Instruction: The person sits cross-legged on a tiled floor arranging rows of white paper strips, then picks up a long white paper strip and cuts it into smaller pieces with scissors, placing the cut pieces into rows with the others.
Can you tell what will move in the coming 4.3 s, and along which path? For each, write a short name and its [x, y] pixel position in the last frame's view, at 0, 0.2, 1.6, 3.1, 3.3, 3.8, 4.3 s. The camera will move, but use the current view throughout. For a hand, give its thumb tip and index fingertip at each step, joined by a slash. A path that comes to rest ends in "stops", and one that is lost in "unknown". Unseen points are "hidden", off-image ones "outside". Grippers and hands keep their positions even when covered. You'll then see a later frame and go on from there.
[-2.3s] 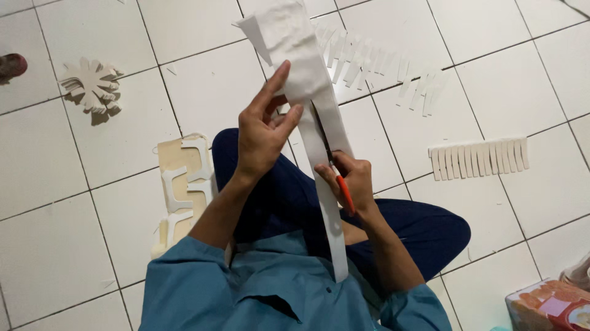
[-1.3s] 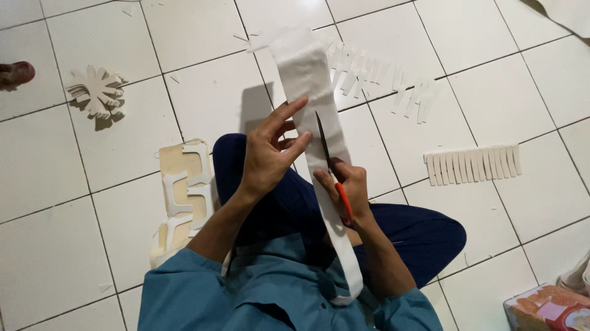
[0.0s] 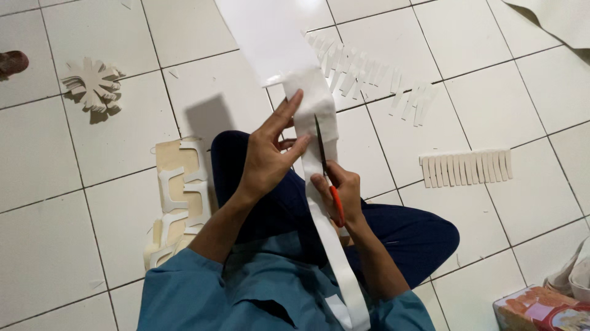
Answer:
red-handled scissors: [327, 175] [330, 176] [330, 183] [321, 195] [320, 196] [311, 198] [305, 192]
wide white backing sheet: [263, 37] [283, 44] [284, 63] [236, 154] [231, 155] [230, 157] [73, 138]
long white paper strip: [331, 147] [334, 139] [328, 146] [380, 127] [379, 125] [371, 120] [312, 93]
long white paper strip: [330, 239] [330, 240] [329, 247] [373, 172] [371, 174] [360, 172] [286, 135]
left hand: [310, 139]/[299, 93] [313, 146]/[304, 98] [281, 113]/[274, 98] [294, 167]/[296, 155] [294, 171]/[295, 160] [285, 173]/[284, 159] [179, 159]/[166, 142]
right hand: [313, 174]/[315, 172] [314, 170]/[318, 168] [315, 179]/[316, 188] [313, 195]/[307, 185] [313, 195]/[306, 192] [302, 197]/[297, 207] [298, 190]/[294, 199]

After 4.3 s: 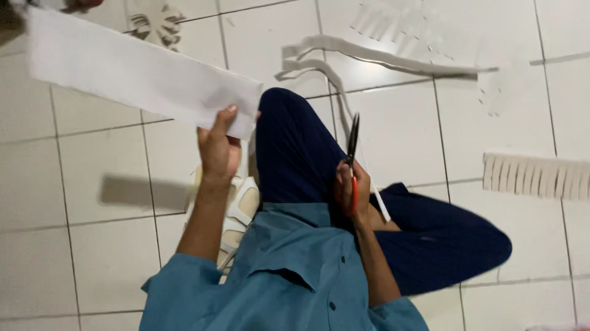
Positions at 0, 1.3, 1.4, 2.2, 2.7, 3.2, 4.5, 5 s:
red-handled scissors: [351, 165] [342, 135] [369, 135] [449, 191] [501, 187] [431, 158] [479, 189] [479, 189]
wide white backing sheet: [143, 74] [172, 166] stops
long white paper strip: [392, 61] [392, 61] [386, 55] [355, 28] [251, 51] [267, 79] stops
long white paper strip: [343, 101] [338, 76] [346, 87] [403, 154] [521, 82] [351, 97] [320, 100] [328, 110]
small white paper piece: hidden hidden hidden hidden hidden hidden [443, 80] [444, 135]
left hand: [233, 110]/[224, 90] [284, 95]/[278, 84] [303, 67]/[292, 53] [259, 8]/[260, 3] [160, 45]/[126, 22] [337, 137]/[334, 133] [383, 128]/[394, 112] [393, 142]/[403, 125]
right hand: [344, 163]/[338, 171] [334, 137]/[348, 128] [358, 136]/[377, 130] [418, 187]/[426, 185] [466, 184]/[474, 176] [406, 156]/[422, 146] [421, 86]/[439, 80] [437, 148]/[438, 155]

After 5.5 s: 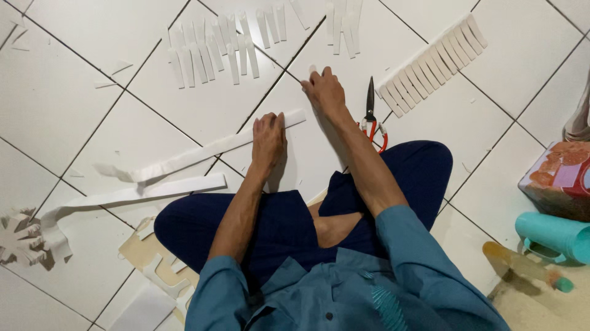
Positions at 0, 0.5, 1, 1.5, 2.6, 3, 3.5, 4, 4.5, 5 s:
small white paper piece: [315, 74] [322, 122] [302, 128] [303, 129] [306, 121] stops
small white paper piece: [253, 57] [253, 57] [253, 57] [253, 57] [278, 56] [326, 106] [300, 125] [299, 126] [302, 129] [301, 123]
small white paper piece: [233, 64] [233, 64] [233, 64] [233, 64] [233, 64] [233, 64] [233, 64] [233, 64] [233, 64] [248, 54]
left hand: [282, 129]/[280, 113] [288, 126]/[291, 109] [284, 131]/[289, 115] [285, 132]/[291, 117] [299, 130]/[301, 115] [295, 125]/[296, 115] [288, 125]/[288, 118] [288, 125]/[288, 118] [291, 129]/[294, 117] [293, 122]/[292, 120]
right hand: [302, 82]/[311, 79] [322, 128]/[323, 125] [305, 130]/[308, 128] [305, 131]/[308, 129] [281, 64]/[290, 66] [333, 111]/[337, 104] [303, 128]/[305, 126] [303, 129]/[305, 126] [293, 109]/[301, 106] [263, 74]/[263, 73]

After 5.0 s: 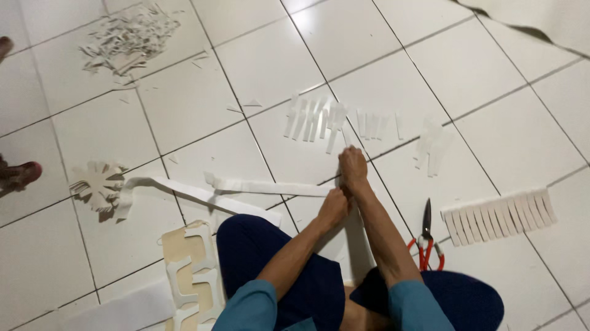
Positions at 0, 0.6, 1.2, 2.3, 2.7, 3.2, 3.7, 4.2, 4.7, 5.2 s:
small white paper piece: [347, 138] [388, 171] [380, 192] [354, 208] [353, 209] [356, 211] hidden hidden hidden [387, 211]
small white paper piece: [332, 140] [332, 140] [332, 140] [332, 140] [332, 140] [332, 140] [332, 140] [354, 158] [389, 207] [360, 211]
left hand: [350, 202]/[350, 201] [340, 199]/[349, 187] [344, 194]/[346, 182] [346, 201]/[349, 195] [345, 199]/[345, 196] [344, 208]/[351, 199] [339, 217]/[340, 207] [344, 208]/[349, 200] [348, 205]/[355, 199] [337, 207]/[347, 195]
right hand: [344, 154]/[344, 154] [382, 182]/[387, 182] [374, 204]/[384, 200] [354, 214]/[356, 209] [352, 213]/[353, 212] [354, 214]/[356, 214] [323, 174]/[334, 156] [348, 163]/[355, 158] [385, 209]/[385, 207] [356, 210]/[358, 208]

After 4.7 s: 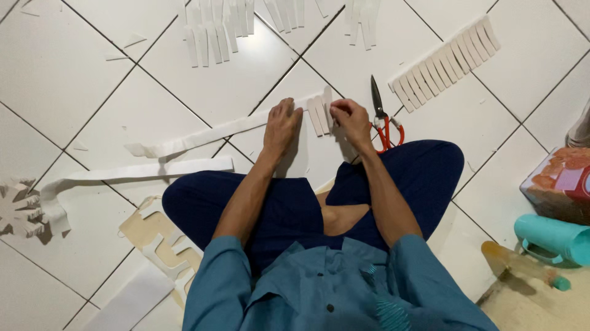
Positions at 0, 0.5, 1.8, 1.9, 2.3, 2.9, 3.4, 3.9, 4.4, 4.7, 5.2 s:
long white paper strip: [221, 131] [218, 132] [250, 141] [252, 142] [254, 141] [238, 127] [234, 126] [236, 127] [246, 133] [260, 138] [259, 131]
small white paper piece: [328, 103] [303, 119] [323, 109] stops
small white paper piece: [231, 34] [231, 34] [228, 31] [230, 35] [251, 51] [329, 123] [317, 122] [319, 125] [317, 111] stops
small white paper piece: [223, 42] [223, 42] [223, 42] [223, 42] [223, 42] [223, 42] [223, 42] [223, 42] [223, 42] [228, 40] [308, 72]
left hand: [294, 119]/[299, 110] [286, 125]/[291, 108] [314, 130]/[313, 125] [318, 130]/[317, 122] [319, 130]/[319, 119] [303, 129]/[307, 112] [298, 126]/[300, 113] [304, 134]/[308, 115] [319, 136]/[323, 115] [335, 139]/[335, 117] [321, 134]/[320, 115]
right hand: [331, 108]/[332, 105] [305, 121]/[307, 117] [236, 59]/[239, 49] [239, 60]/[245, 54] [262, 65]/[268, 64] [332, 126]/[334, 123] [313, 125]/[315, 123] [315, 124]/[319, 126] [233, 62]/[245, 53] [233, 55]/[241, 43] [310, 83]/[317, 81]

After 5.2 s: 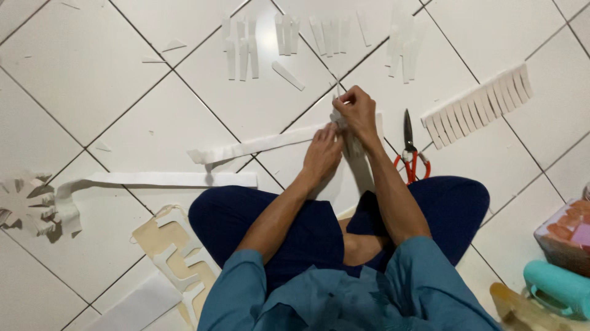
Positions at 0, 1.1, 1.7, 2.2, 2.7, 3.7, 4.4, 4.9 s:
long white paper strip: [277, 141] [256, 140] [263, 143] [273, 145] [278, 147] [267, 132] [265, 136] [272, 143]
small white paper piece: [337, 92] [332, 142] hidden hidden [349, 140] stops
small white paper piece: [288, 75] [288, 75] [278, 74] [319, 68] [326, 66] stops
small white paper piece: [254, 59] [254, 59] [254, 59] [254, 59] [253, 56] [337, 140] [329, 144] [340, 147]
left hand: [338, 151]/[340, 132] [313, 147]/[316, 129] [323, 153]/[318, 133] [326, 148]/[325, 133] [339, 146]/[336, 128] [319, 135]/[322, 125] [313, 144]/[324, 129] [328, 145]/[332, 131]
right hand: [334, 100]/[342, 99] [327, 143]/[329, 140] [276, 80]/[282, 61] [314, 75]/[321, 68] [250, 78]/[256, 71] [337, 143]/[339, 140] [330, 145]/[331, 142] [272, 92]/[277, 75]

